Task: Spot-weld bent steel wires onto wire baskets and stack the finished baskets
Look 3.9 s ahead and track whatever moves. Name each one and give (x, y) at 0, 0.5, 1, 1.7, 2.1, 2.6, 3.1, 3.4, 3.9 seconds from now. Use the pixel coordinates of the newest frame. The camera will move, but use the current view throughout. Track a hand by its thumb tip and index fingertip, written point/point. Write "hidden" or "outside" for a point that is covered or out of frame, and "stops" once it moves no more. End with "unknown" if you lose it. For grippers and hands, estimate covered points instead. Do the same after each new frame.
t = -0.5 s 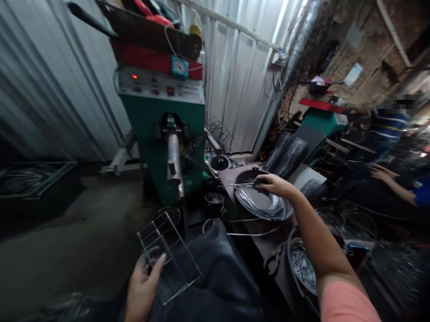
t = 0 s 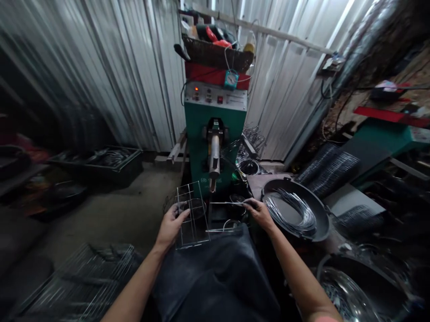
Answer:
wire grid basket frame: (192, 214) (196, 209) (199, 207) stops
U-shaped bent steel wire: (235, 215) (229, 208) (230, 205) (230, 202) (230, 202) (230, 202) stops
left hand: (190, 209)/(188, 203) (196, 203)/(194, 199) (200, 198)/(198, 195) (202, 194)/(201, 192) stops
right hand: (245, 204)/(243, 205) (236, 200)/(234, 201) (236, 196)/(235, 198) (237, 194)/(236, 195) (237, 194)/(236, 196) (236, 194)/(236, 196) stops

